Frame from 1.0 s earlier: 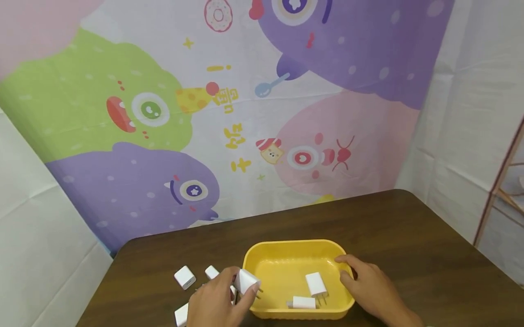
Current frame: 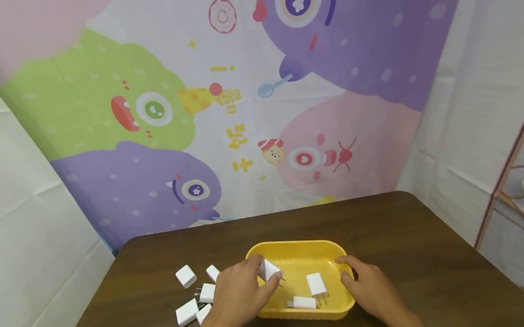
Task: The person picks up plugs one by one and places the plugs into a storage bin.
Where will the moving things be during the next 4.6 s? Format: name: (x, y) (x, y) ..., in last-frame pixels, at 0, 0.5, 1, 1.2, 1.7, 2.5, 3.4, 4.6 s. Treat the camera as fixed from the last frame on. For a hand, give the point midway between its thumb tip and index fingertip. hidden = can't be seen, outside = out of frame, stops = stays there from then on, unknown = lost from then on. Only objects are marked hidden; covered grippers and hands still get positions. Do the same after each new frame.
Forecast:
white plug adapter: (269, 271) (280, 272) (288, 266) (292, 267) (294, 265) (294, 271) stops
left hand: (269, 269) (280, 266) (287, 263) (290, 263) (290, 259) (287, 260) (274, 254) (215, 285)

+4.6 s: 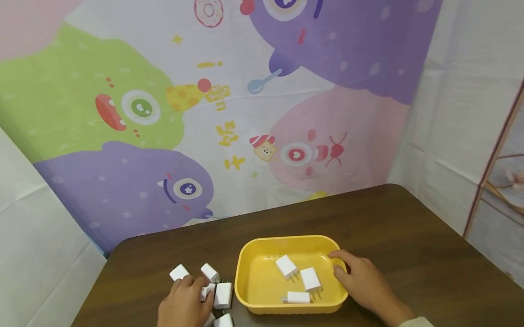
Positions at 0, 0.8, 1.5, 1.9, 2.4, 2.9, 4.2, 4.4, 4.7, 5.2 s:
white plug adapter: hidden (185, 306) (181, 311) (179, 314) (183, 302) (197, 294) (236, 270) (241, 269) (247, 268) (252, 269)
left hand: (210, 284) (198, 292) unknown

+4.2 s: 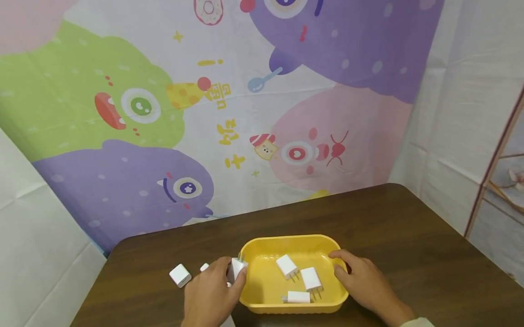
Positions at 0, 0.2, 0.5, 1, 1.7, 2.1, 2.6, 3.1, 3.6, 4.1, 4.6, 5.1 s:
white plug adapter: (237, 270) (241, 269) (247, 268) (253, 269) (264, 269) (265, 268) (272, 269) (276, 268) (278, 269) (281, 270) stops
left hand: (238, 263) (243, 261) (247, 261) (253, 260) (262, 262) (264, 261) (270, 260) (273, 262) (275, 266) stops

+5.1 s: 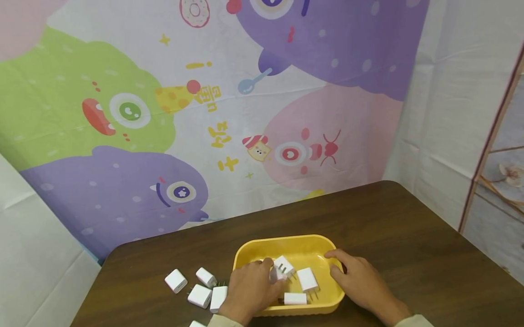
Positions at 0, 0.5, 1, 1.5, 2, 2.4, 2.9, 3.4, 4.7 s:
left hand: (275, 269) (268, 261) (263, 262) (251, 264) (234, 267) (225, 271) (213, 275) (201, 285) (206, 291)

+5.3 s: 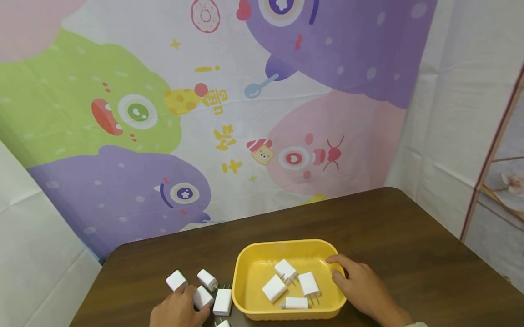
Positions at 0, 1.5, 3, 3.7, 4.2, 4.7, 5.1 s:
white plug adapter: (202, 297) (202, 284) (224, 272) (235, 272) (247, 267) (256, 265) (265, 264)
left hand: (203, 295) (203, 281) (223, 269) (235, 269) (245, 266) (253, 264) (262, 266)

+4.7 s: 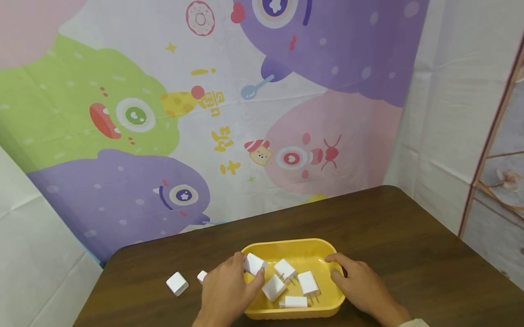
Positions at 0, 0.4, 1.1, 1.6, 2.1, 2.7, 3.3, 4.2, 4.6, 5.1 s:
white plug adapter: (255, 264) (263, 264) (278, 267) (283, 271) (286, 273) (289, 276) (290, 277) (294, 279) stops
left hand: (253, 264) (261, 266) (274, 269) (278, 271) (282, 273) (284, 273) (285, 275) (290, 276) stops

